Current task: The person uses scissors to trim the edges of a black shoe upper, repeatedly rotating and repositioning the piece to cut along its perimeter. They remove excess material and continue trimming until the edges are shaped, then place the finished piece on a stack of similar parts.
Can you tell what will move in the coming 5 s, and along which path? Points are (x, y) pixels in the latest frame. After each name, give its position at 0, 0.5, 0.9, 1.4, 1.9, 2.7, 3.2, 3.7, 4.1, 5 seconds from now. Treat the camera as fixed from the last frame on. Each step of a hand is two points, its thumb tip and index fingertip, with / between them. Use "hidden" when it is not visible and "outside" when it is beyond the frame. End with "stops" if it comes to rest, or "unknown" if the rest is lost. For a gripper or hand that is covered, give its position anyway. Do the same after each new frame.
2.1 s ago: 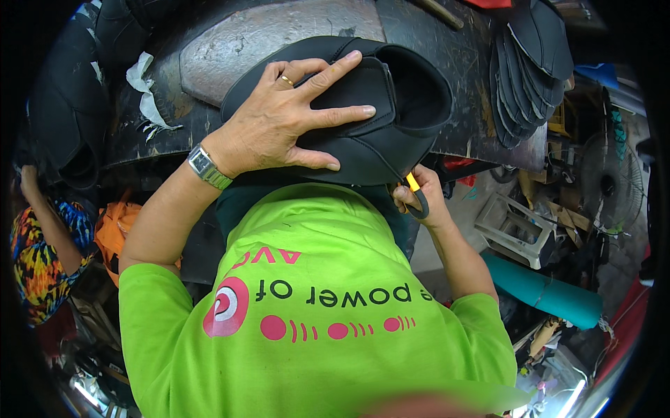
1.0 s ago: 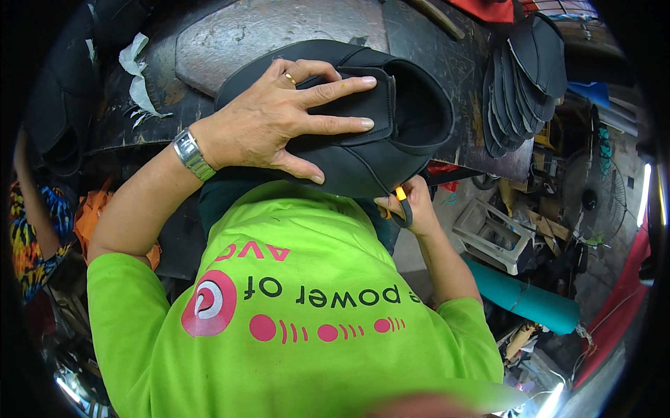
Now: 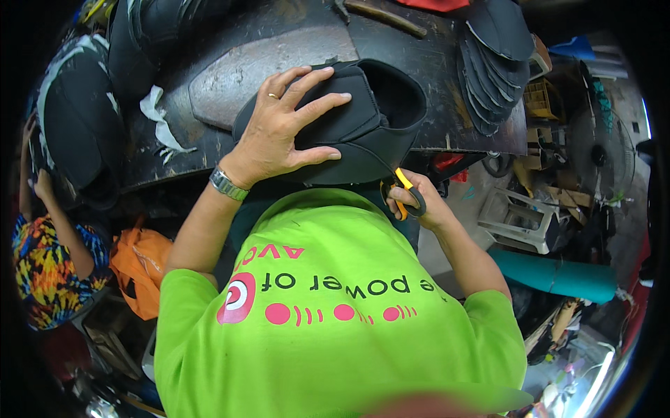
black shoe upper: (340, 120) (337, 120) (335, 123) (319, 136) (310, 131) (320, 135) (318, 122) (300, 106) (298, 123) (286, 132)
yellow and black scissors: (401, 182) (394, 198) (424, 207) (314, 129) (310, 127) (335, 97) (350, 89) (397, 144) (384, 161) (385, 164)
left hand: (334, 153)/(343, 98) (332, 149)/(322, 73) (311, 139)/(301, 72) (305, 144)/(286, 77) (301, 152)/(278, 83) (294, 117)/(288, 77) (296, 113)/(303, 103) (269, 93)/(278, 81) (257, 102)/(271, 87) (251, 109)/(264, 99)
right hand: (384, 192)/(387, 190) (407, 228)/(419, 215) (440, 238)/(442, 223) (352, 156)/(355, 121) (336, 153)/(345, 126) (360, 133)/(371, 107) (354, 125)/(371, 110) (403, 183)/(390, 162) (388, 207)/(401, 193) (380, 209)/(405, 194)

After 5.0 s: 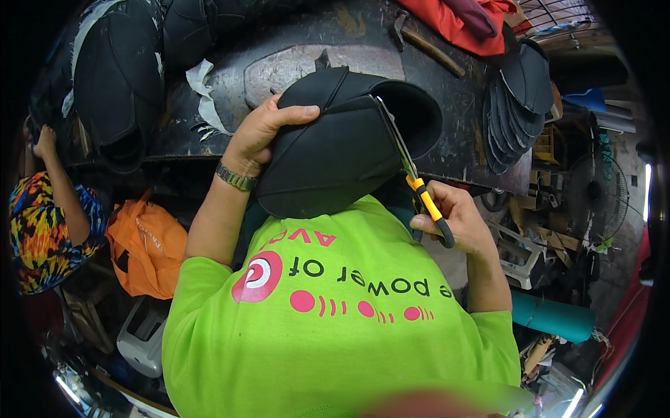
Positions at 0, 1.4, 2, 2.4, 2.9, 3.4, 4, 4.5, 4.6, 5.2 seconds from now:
black shoe upper: (337, 139) (364, 130) (382, 124) (396, 112) (372, 96) (330, 63) (324, 52) (320, 52) (315, 50) (310, 54)
yellow and black scissors: (417, 185) (428, 93) (445, 76) (452, 60) (451, 27) (426, 117) (408, 109) (412, 100) (409, 102) (416, 102)
white fabric scrap strip: (205, 98) (205, 98) (205, 98) (223, 148) hidden hidden hidden hidden hidden hidden
left hand: (312, 110)/(320, 103) (327, 72)/(346, 81) (258, 105)/(238, 79) (225, 153)/(221, 147) (334, 98)/(338, 70) (272, 82)/(294, 71) (264, 84)/(293, 74) (261, 90)/(287, 80) (258, 91)/(283, 80) (254, 92)/(282, 83)
right hand: (408, 223)/(427, 214) (411, 124)/(426, 106) (425, 109)/(439, 95) (439, 90)/(451, 83) (424, 58)/(437, 51) (412, 141)/(431, 139) (392, 135)/(411, 134) (402, 124)/(400, 129) (420, 125)/(391, 136) (445, 116)/(409, 148)

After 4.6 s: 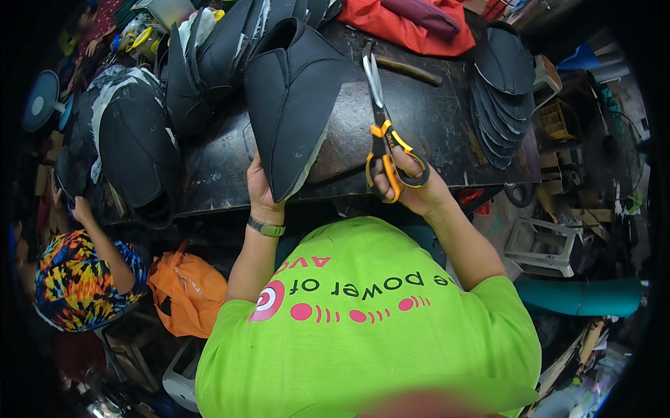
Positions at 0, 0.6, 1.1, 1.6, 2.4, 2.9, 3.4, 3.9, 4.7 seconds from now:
black shoe upper: (295, 102) (292, 106) (321, 128) (353, 110) (496, 54) (492, 47) (490, 65) (498, 74) (489, 56)
yellow and black scissors: (381, 129) (376, 130) (436, 127) (427, 129) stops
left hand: (258, 148)/(275, 135) (255, 149)/(275, 137) (297, 148)/(292, 120) (339, 165)/(338, 134) (366, 167)/(368, 156) (365, 168)/(367, 154) (371, 167)/(371, 152) (485, 110)/(491, 71) (428, 144)/(435, 119)
right hand: (395, 146)/(376, 162) (410, 133)/(381, 171) (446, 146)/(456, 132) (391, 109)/(398, 76) (486, 22)/(493, 15) (491, 13)/(497, 10) (487, 34)/(492, 26) (513, 91)/(528, 67) (514, 153)/(527, 141)

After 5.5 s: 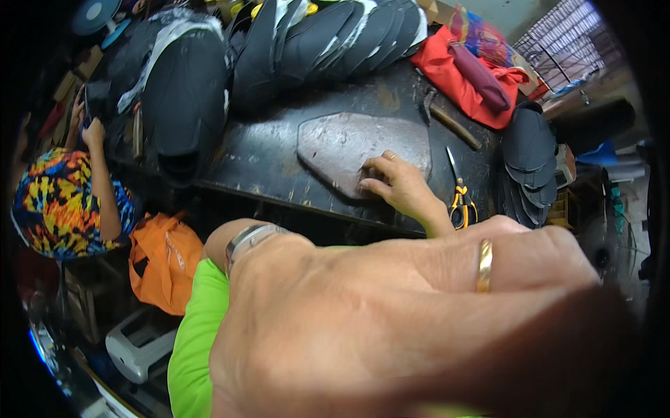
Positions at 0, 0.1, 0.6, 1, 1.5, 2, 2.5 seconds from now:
black shoe upper with white lining: (259, 61) (259, 61) (259, 52) (266, 55) (286, 77) (272, 77) (374, 145)
left hand: (386, 411)/(418, 378) (331, 308)/(377, 290) (273, 104)/(247, 80) (280, 104)/(266, 89) (297, 131)/(288, 115) (275, 118)/(264, 99) (371, 198)/(367, 182)
right hand: (369, 181)/(370, 165) (372, 188)/(375, 174) (435, 194)/(446, 174) (434, 195)/(444, 177) (432, 194)/(444, 177) (435, 193)/(444, 176) (443, 195)/(453, 182)

